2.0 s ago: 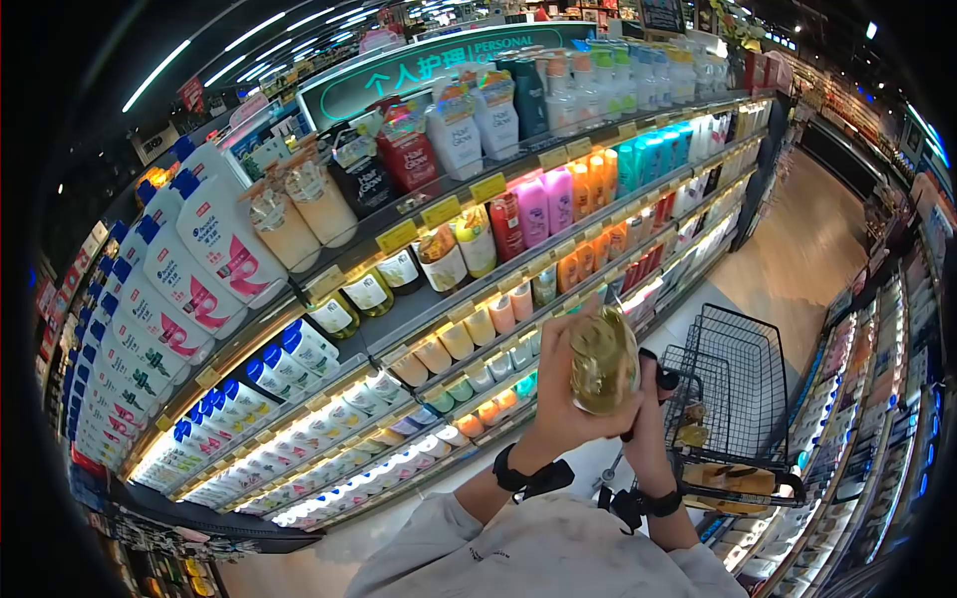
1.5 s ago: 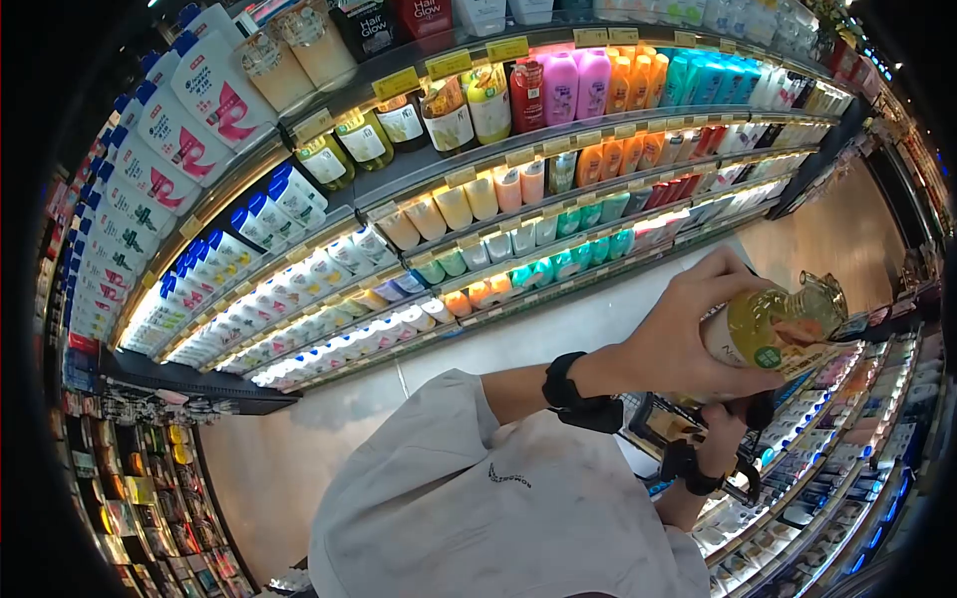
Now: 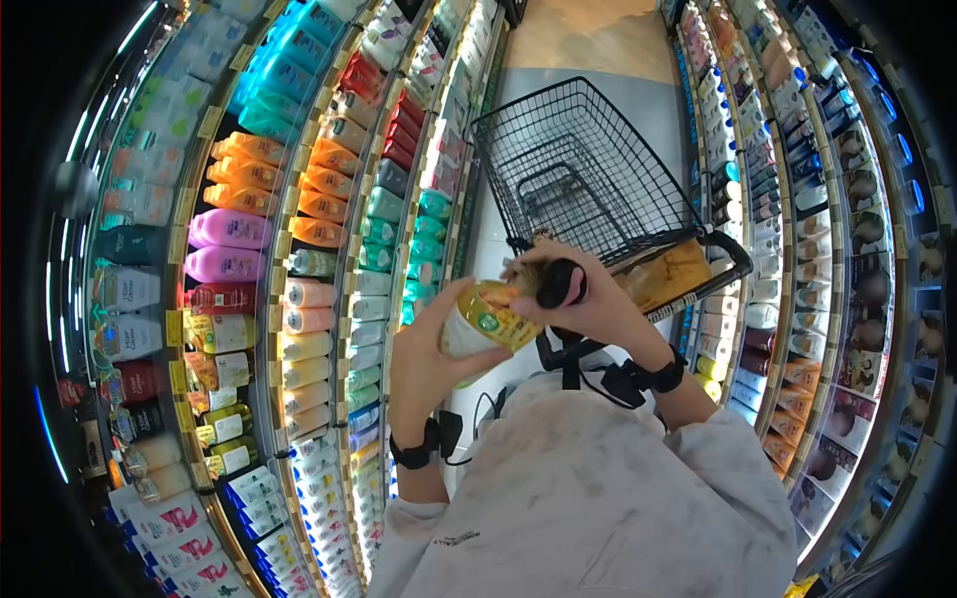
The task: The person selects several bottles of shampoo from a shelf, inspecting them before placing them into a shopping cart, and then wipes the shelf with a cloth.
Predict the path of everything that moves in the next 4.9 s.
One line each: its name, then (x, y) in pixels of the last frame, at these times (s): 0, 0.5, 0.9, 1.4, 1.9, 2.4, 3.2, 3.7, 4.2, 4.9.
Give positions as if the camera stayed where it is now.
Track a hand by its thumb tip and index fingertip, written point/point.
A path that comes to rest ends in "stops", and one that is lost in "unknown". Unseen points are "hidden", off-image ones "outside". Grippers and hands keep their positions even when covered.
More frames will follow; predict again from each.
yellow pump shampoo bottle: (487, 318) (546, 269) (597, 223) (573, 255) (583, 254) stops
amber pump shampoo bottle: (220, 372) (220, 372) (220, 372) (220, 372) (220, 372) (224, 382) (226, 401) (285, 396) (336, 333) (375, 321)
pink and black cloth: (559, 283) (562, 256) (603, 213) (587, 240) (627, 184) (409, 266) (203, 403) (292, 344) (393, 315) (434, 312)
left hand: (503, 352)/(467, 285) (480, 330)/(451, 278) (357, 376)/(336, 362) (294, 425)/(294, 421) (217, 380)/(205, 399) (227, 382)/(210, 388) (245, 403)/(219, 387) (267, 426)/(211, 374) (368, 366)/(239, 339) (386, 370)/(281, 331)
right hand: (518, 309)/(520, 265) (568, 267)/(551, 239) (599, 220)/(595, 204) (588, 251)/(583, 238) (613, 179)/(624, 182) (394, 261)/(400, 240) (211, 426)/(191, 383) (276, 345)/(296, 353) (365, 311)/(362, 315) (408, 317)/(394, 302)

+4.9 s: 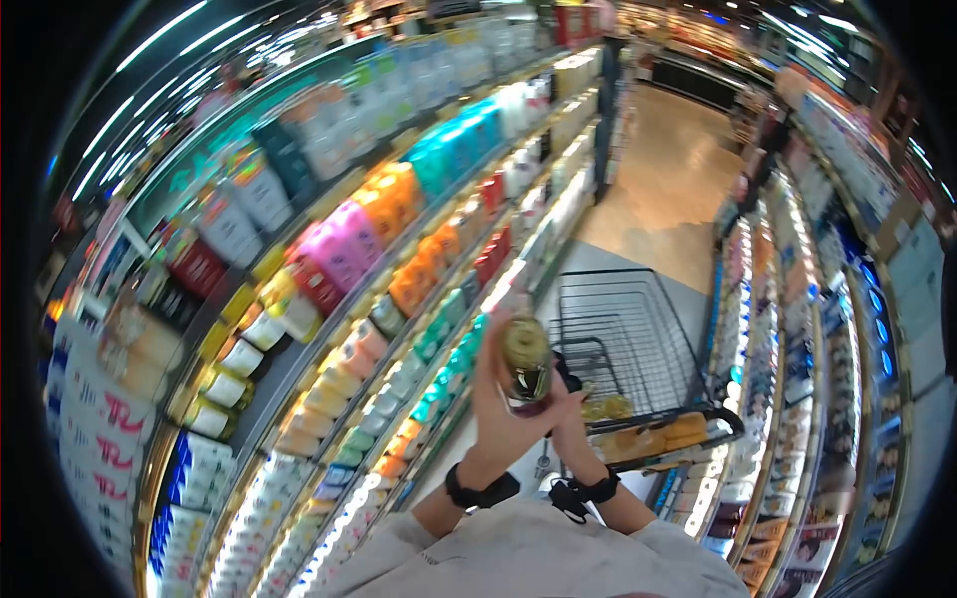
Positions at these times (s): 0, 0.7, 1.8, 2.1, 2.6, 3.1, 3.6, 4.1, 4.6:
amber pump shampoo bottle: (526, 366) (382, 409) (457, 377) (470, 380) (577, 376) (578, 371) (618, 418) (638, 375) (619, 368)
pink and black cloth: (565, 380) (428, 432) (500, 426) (514, 408) (630, 363) (659, 373) (673, 390) (674, 355) (640, 352)
left hand: (559, 390)/(498, 327) (359, 442)/(313, 395) (436, 424)/(364, 341) (503, 393)/(463, 342) (608, 361)/(582, 328) (604, 356)/(585, 317) (631, 434)/(634, 365) (623, 405)/(627, 373) (690, 532)/(788, 499)
right hand: (549, 375)/(529, 364) (411, 422)/(409, 388) (453, 461)/(465, 416) (490, 445)/(509, 358) (614, 369)/(625, 336) (637, 387)/(646, 357) (655, 405)/(653, 385) (662, 355)/(667, 352) (628, 355)/(641, 357)

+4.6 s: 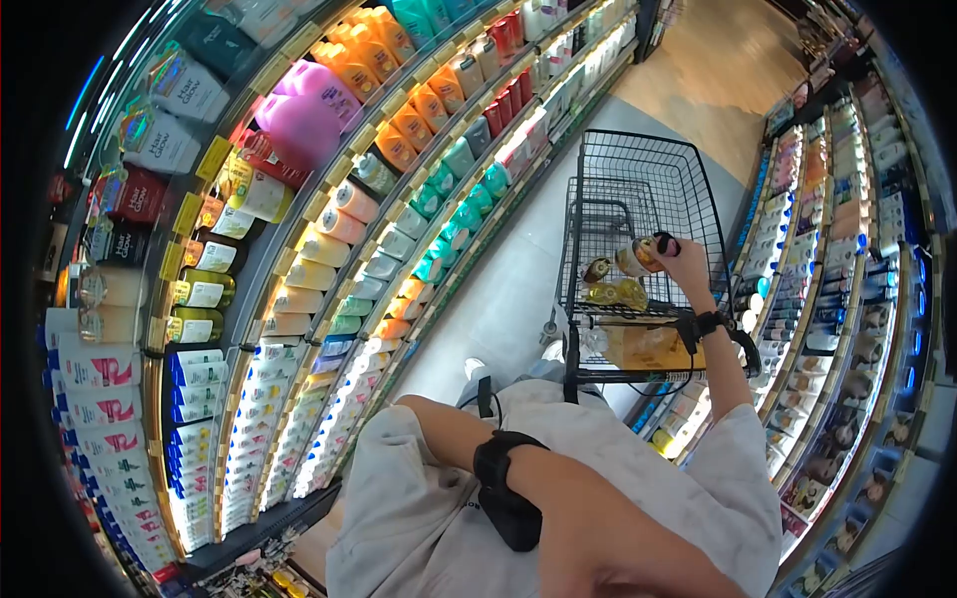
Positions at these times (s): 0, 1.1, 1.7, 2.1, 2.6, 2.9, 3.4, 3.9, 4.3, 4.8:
amber pump shampoo bottle: (640, 257) (628, 268) (591, 279) hidden hidden hidden hidden hidden hidden hidden
yellow pump shampoo bottle: (203, 292) (203, 292) (203, 292) (205, 295) (211, 304) (215, 310) (220, 321) (354, 258) (440, 284) (358, 266)
pink and black cloth: (667, 245) (657, 254) (678, 254) (532, 237) (396, 260) (383, 253) (406, 245) (405, 251) (495, 242) (398, 274)
left hand: outside (513, 597)/outside (225, 298)/(208, 299) (191, 287)/(185, 298) (197, 289)/(183, 294) (205, 300)/(183, 309) (206, 313)/(193, 309) (348, 252)/(320, 235) (441, 323)/(424, 281) (291, 296)/(284, 259)
right hand: (652, 246)/(667, 251) (647, 262)/(656, 256) (669, 241)/(676, 234) (517, 232)/(526, 216) (384, 252)/(386, 233) (372, 250)/(373, 231) (384, 256)/(389, 233) (377, 248)/(377, 214) (487, 252)/(463, 230) (393, 304)/(380, 261)

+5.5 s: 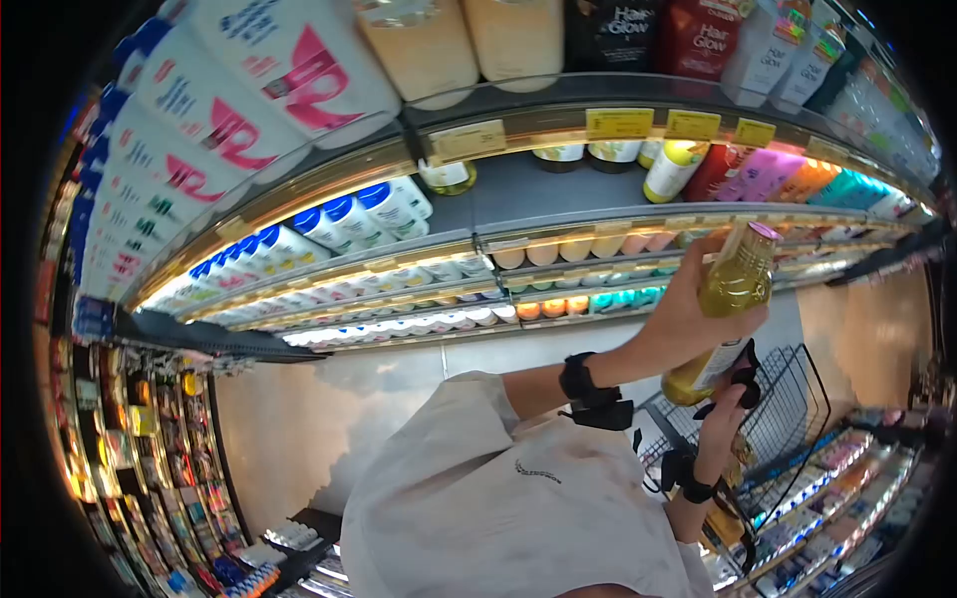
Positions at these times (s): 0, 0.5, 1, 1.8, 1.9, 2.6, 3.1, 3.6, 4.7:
yellow pump shampoo bottle: (721, 317) (748, 335) (818, 393) (803, 509) (800, 510) (781, 476) (735, 479) hidden hidden
yellow pump shampoo bottle: (447, 173) (447, 173) (447, 173) (447, 173) (447, 173) (447, 173) (447, 173) (447, 163) (519, 222)
pink and black cloth: (740, 383) (754, 409) (788, 466) (812, 519) (806, 521) (793, 483) (756, 489) (799, 475) (784, 415)
left hand: (764, 318)/(737, 248) (772, 345)/(777, 291) (835, 389)/(826, 369) (792, 526)/(818, 482) (790, 529)/(817, 482) (772, 357)/(765, 344) (603, 270)/(598, 256) (495, 160)/(441, 145) (564, 216)/(549, 196)
right hand: (728, 381)/(733, 361) (710, 402)/(739, 371) (772, 448)/(816, 425) (799, 514)/(819, 492) (793, 516)/(815, 496) (786, 477)/(792, 484) (746, 490)/(751, 498) (799, 465)/(800, 461) (775, 402)/(783, 385)

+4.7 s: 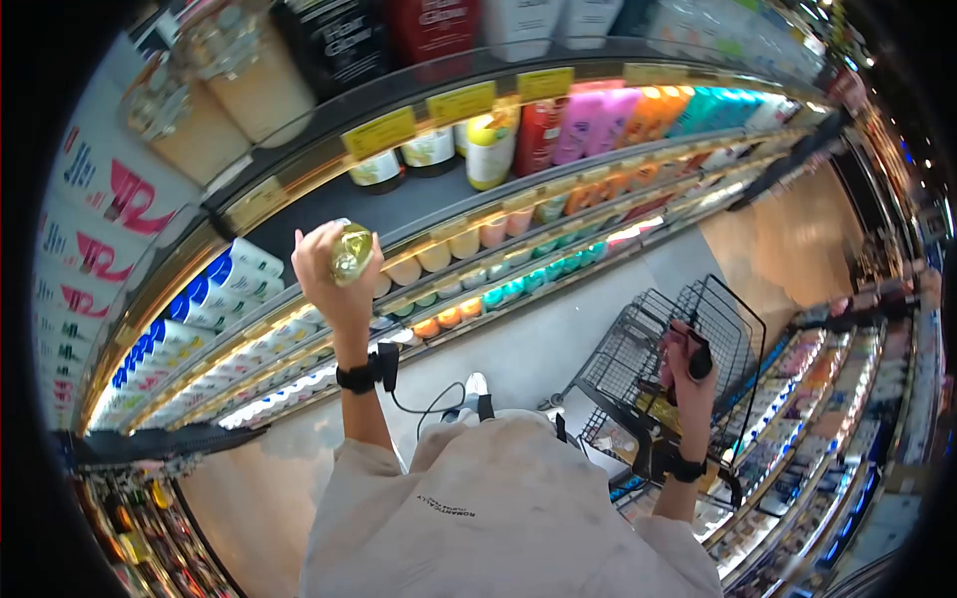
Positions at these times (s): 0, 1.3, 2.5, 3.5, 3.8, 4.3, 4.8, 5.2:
yellow pump shampoo bottle: (348, 254) (773, 393) (609, 225) (704, 323) (727, 372) (718, 419) (736, 398) (690, 415)
pink and black cloth: (688, 357) (804, 418) (631, 325) (759, 403) (772, 423) (765, 433) (755, 401) (709, 404)
left hand: (369, 238)/(343, 225) (793, 452)/(819, 379) (639, 280)/(571, 177) (744, 338)/(732, 292) (778, 385)/(776, 355) (739, 451)/(748, 422) (693, 350)/(684, 330) (506, 308)/(501, 296)
right hand: (671, 347)/(677, 326) (808, 405)/(797, 396) (595, 311)/(617, 278) (780, 381)/(733, 406) (781, 413)/(755, 429) (761, 436)/(771, 421) (749, 402)/(755, 397) (706, 407)/(713, 404)

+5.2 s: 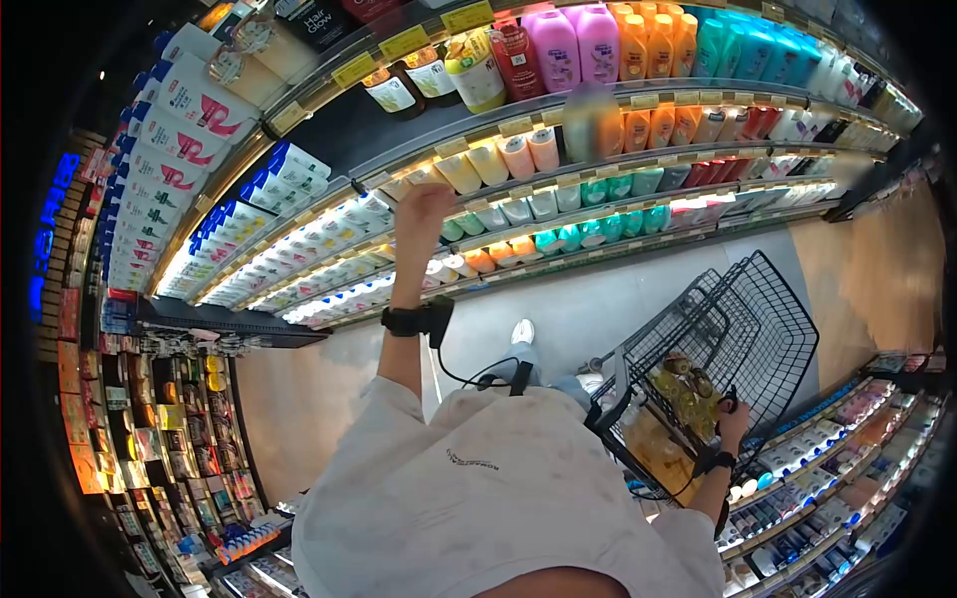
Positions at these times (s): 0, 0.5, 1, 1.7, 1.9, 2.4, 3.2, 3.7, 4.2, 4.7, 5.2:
amber pump shampoo bottle: (392, 93) (392, 93) (381, 101) (391, 148) (465, 162) (611, 278) (772, 421) (607, 308) (451, 210) (518, 278) (706, 388)
pink and black cloth: (728, 404) (766, 431) (663, 323) (378, 120) (504, 187) (615, 335) (774, 512) (659, 364) (434, 253) (548, 291) (731, 441)
left hand: (447, 195)/(448, 187) (387, 104)/(363, 104) (383, 90)/(378, 79) (389, 170)/(376, 124) (421, 161)/(406, 125) (579, 322)/(591, 216) (735, 456)/(784, 377) (583, 286)/(603, 218) (444, 217)/(463, 164) (511, 247)/(533, 221) (737, 372)/(745, 337)
right hand: (722, 405)/(733, 406) (768, 417)/(775, 413) (663, 325)/(686, 306) (359, 140)/(397, 98) (499, 165)/(495, 163) (648, 283)/(617, 260) (785, 521)/(819, 467) (580, 380)/(630, 297) (426, 271)/(461, 205) (472, 300)/(514, 266) (710, 442)/(712, 423)

